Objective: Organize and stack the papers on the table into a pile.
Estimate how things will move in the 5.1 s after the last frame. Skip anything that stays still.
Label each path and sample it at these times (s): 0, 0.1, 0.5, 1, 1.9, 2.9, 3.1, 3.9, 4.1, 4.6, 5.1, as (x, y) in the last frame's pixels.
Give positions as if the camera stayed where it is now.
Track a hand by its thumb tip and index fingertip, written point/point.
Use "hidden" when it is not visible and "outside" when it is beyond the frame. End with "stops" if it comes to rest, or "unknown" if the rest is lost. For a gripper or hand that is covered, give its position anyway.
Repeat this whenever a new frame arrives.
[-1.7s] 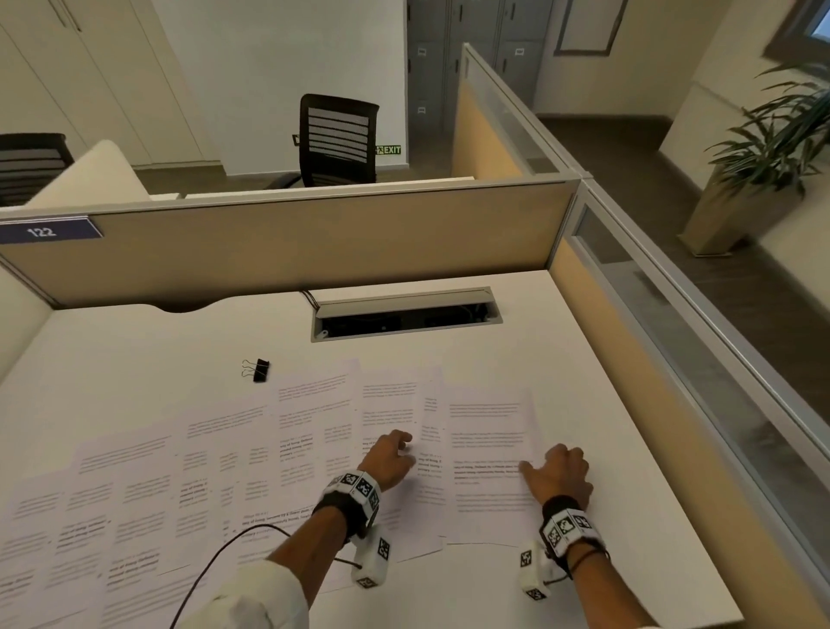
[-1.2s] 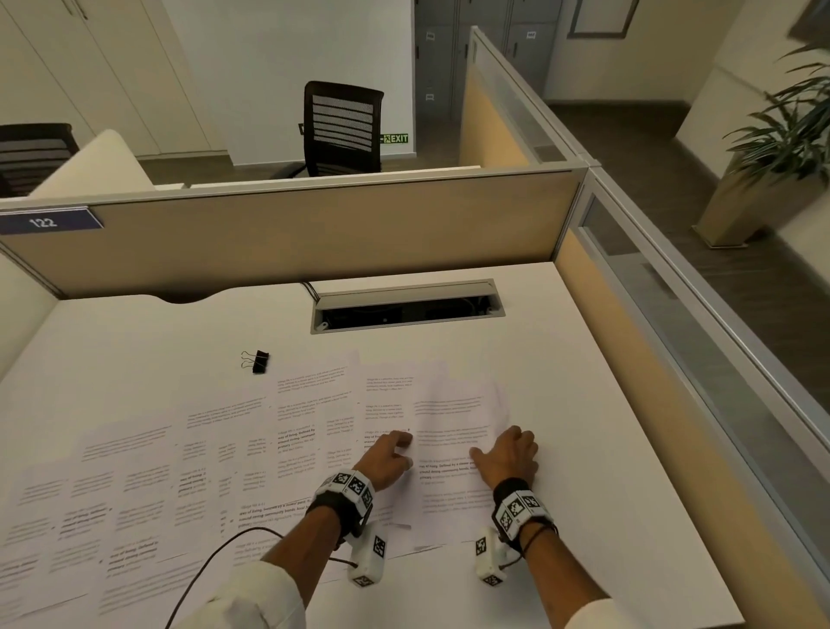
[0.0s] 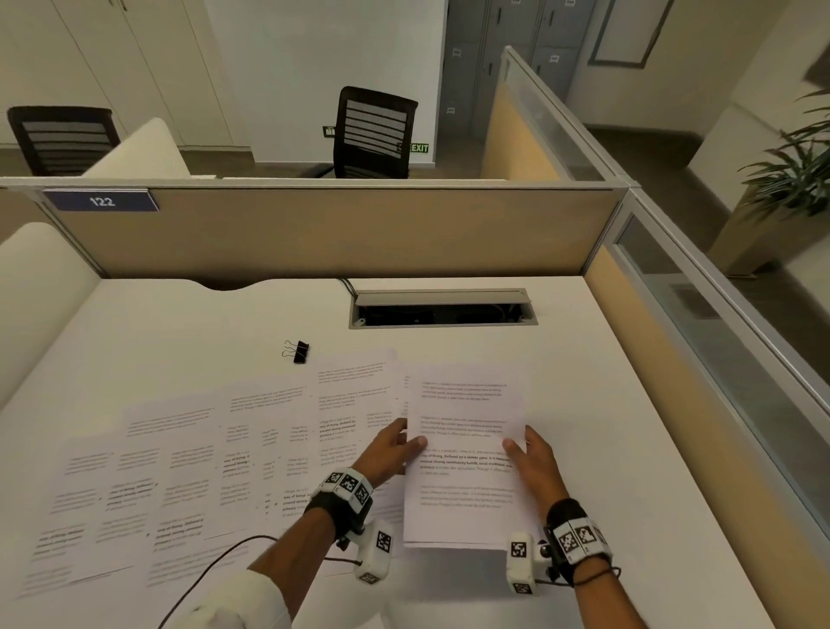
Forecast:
stack of printed papers: (464, 454) (450, 456) (361, 456) (308, 463) (287, 474) (347, 453) (404, 443) (438, 445) stops
printed paper sheet: (438, 417) (438, 417) (438, 417) (400, 470) (373, 473) (403, 445) (395, 449) hidden hidden hidden hidden
printed paper sheet: (350, 421) (350, 421) (350, 421) (350, 421) (350, 421) (350, 421) (350, 421) (350, 421) (344, 436) (331, 455) (337, 457)
left hand: (422, 440)/(420, 424) (409, 440)/(413, 425) (315, 450)/(323, 431) (257, 463)/(266, 447) (233, 484)/(243, 466) (317, 446)/(325, 426) (348, 434)/(354, 414) (329, 447)/(274, 438) (325, 468)/(276, 440) (315, 471)/(268, 456) (314, 473)/(277, 458)
right hand: (501, 440)/(498, 429) (489, 440)/(485, 432) (462, 433)/(495, 426) (426, 487)/(464, 436) (418, 474)/(442, 450) (462, 436)/(461, 418) (451, 444)/(447, 428) (479, 445)/(473, 431) (480, 438)/(475, 427) (473, 444)/(468, 432) (477, 444)/(474, 432)

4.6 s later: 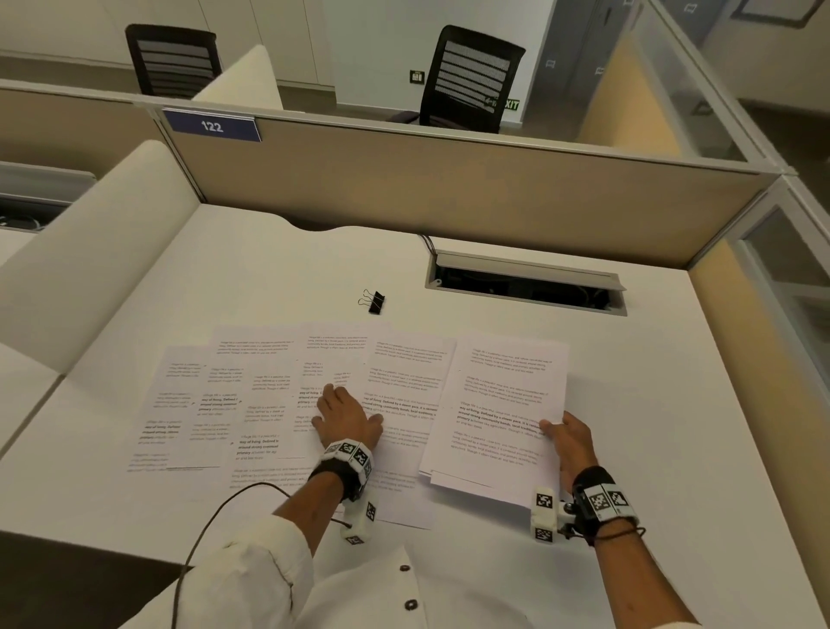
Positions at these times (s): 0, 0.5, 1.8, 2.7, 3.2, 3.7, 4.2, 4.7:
stack of printed papers: (499, 418) (503, 418) (540, 406) (484, 415) (479, 415) (474, 418) (462, 410) (465, 414)
printed paper sheet: (402, 409) (407, 411) (396, 370) hidden hidden hidden hidden hidden
printed paper sheet: hidden hidden (370, 421) (370, 421) (370, 421) (341, 415) (327, 394) (323, 382)
left hand: (381, 419)/(339, 396) (380, 420)/(347, 400) (384, 362)/(388, 330) (439, 407)/(438, 374) (366, 400)/(334, 367) (329, 401)/(297, 372) (329, 399)/(294, 379) (317, 383)/(305, 365)
right hand: (542, 427)/(538, 414) (546, 428)/(543, 415) (579, 421)/(582, 402) (541, 394)/(528, 392) (518, 417)/(522, 399) (512, 418)/(516, 399) (499, 410)/(506, 393) (505, 414)/(511, 392)

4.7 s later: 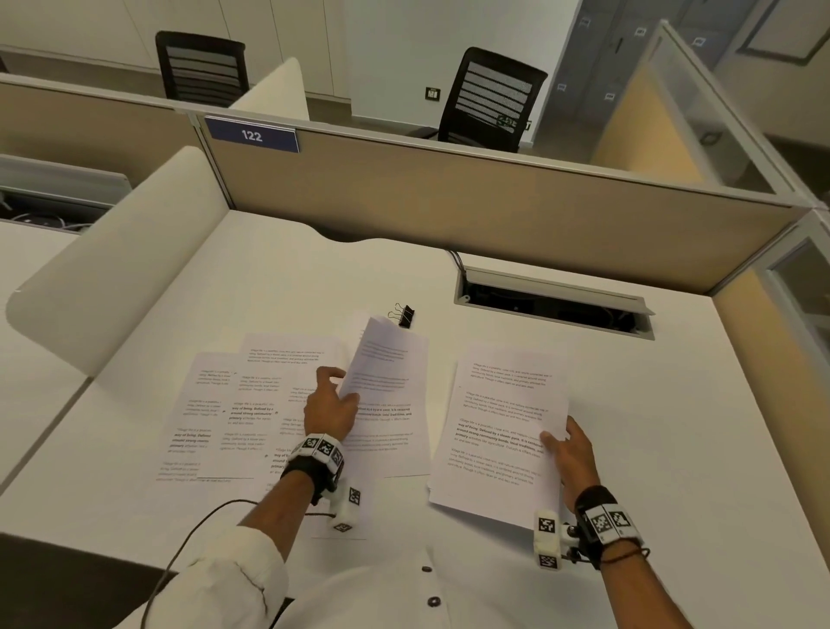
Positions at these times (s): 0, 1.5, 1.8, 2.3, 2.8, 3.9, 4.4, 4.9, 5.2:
stack of printed papers: (501, 433) (452, 421) (433, 420) (409, 429) (400, 438) (406, 420) (405, 416) (403, 422) (391, 422)
printed paper sheet: hidden (345, 456) (316, 448) (284, 425) (280, 413) (377, 416) hidden hidden hidden
printed paper sheet: (197, 420) (197, 420) (197, 420) (197, 420) (197, 420) (197, 420) (197, 420) (227, 427) (233, 419)
left hand: (353, 396)/(340, 378) (353, 409)/(332, 377) (301, 430)/(250, 380) (260, 402)/(217, 380) (252, 409)/(229, 391) (339, 391)/(339, 384) (359, 391)/(356, 389) (228, 417)/(173, 399) (225, 422)/(193, 406)
right hand: (542, 435)/(547, 413) (489, 419)/(494, 398) (471, 419)/(475, 399) (443, 429)/(451, 411) (433, 439)/(443, 421) (459, 417)/(458, 393) (446, 409)/(451, 389) (441, 418)/(447, 398) (431, 417)/(438, 396)

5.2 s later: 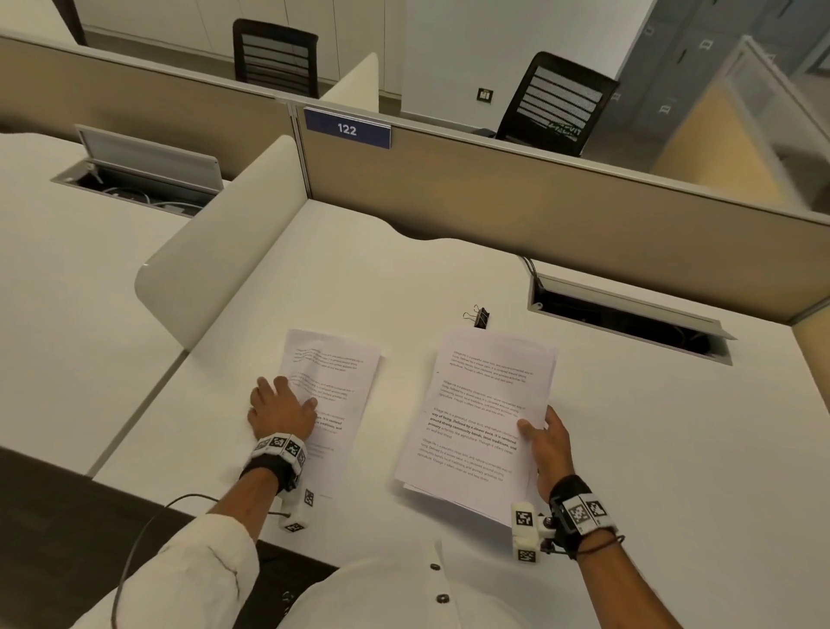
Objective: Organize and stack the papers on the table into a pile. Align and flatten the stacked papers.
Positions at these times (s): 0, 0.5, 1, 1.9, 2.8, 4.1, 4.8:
stack of printed papers: (479, 423) (488, 424) (488, 429) (526, 442) (526, 407) (553, 383) (543, 364)
printed paper sheet: (322, 405) (340, 397) (353, 417) (464, 397) hidden hidden hidden
left hand: (313, 406)/(282, 388) (318, 403)/(283, 391) (319, 410)/(313, 383) (418, 376)/(416, 368) (481, 403)/(475, 389) (514, 371)/(518, 349) (507, 368)/(508, 350)
right hand: (521, 422)/(527, 402) (531, 424)/(536, 404) (531, 431)/(536, 410) (550, 441)/(551, 417) (565, 416)/(567, 401) (577, 410)/(579, 393) (594, 402)/(597, 401)

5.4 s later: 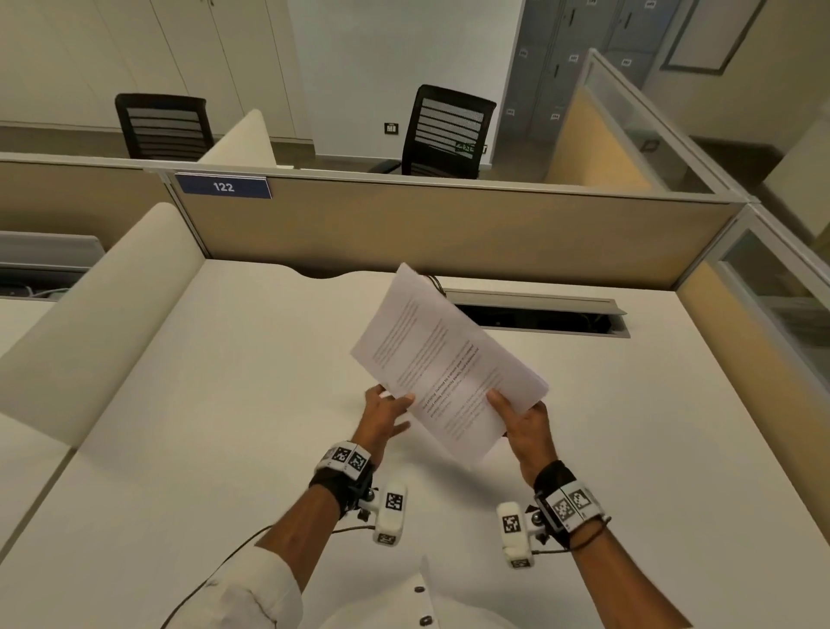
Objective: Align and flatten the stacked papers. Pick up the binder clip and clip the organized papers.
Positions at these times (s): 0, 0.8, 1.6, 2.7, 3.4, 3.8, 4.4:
stack of printed papers: (449, 366) (446, 409) (448, 412) (446, 455) (485, 405) (486, 399) (489, 405)
left hand: (412, 399)/(394, 382) (384, 405)/(388, 394) (384, 415)/(387, 407) (398, 409)/(403, 410) (391, 330)/(379, 331) (389, 334)/(384, 338) (379, 347)/(366, 353)
right hand: (492, 394)/(493, 381) (493, 419)/(496, 405) (499, 440)/(500, 433) (475, 418)/(471, 425) (521, 401)/(516, 397) (523, 396)/(519, 391) (529, 403)/(525, 396)

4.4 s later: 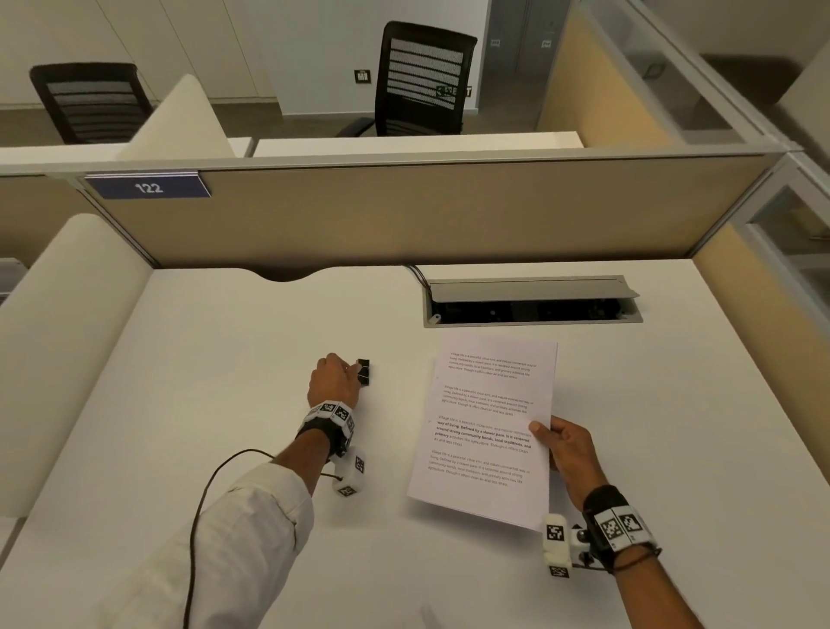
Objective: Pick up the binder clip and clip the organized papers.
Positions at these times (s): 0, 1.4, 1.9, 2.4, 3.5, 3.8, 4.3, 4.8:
stack of printed papers: (486, 428) (468, 473) (463, 488) (474, 489) (468, 476) (464, 476) (461, 483) (464, 486)
black binder clip: (363, 372) (373, 437) (380, 427) (383, 445) (386, 426) (382, 420) (388, 411) (394, 413)
left hand: (357, 366)/(343, 373) (362, 433)/(361, 439) (361, 437)/(366, 433) (363, 451)/(370, 457) (372, 421)/(370, 436) (368, 419)/(364, 433) (371, 410)/(369, 420) (378, 409)/(376, 419)
right hand: (532, 425)/(527, 416) (514, 463)/(507, 456) (509, 475)/(502, 470) (518, 478)/(512, 473) (515, 463)/(508, 458) (511, 464)/(503, 457) (508, 468)/(499, 460) (511, 470)/(501, 462)

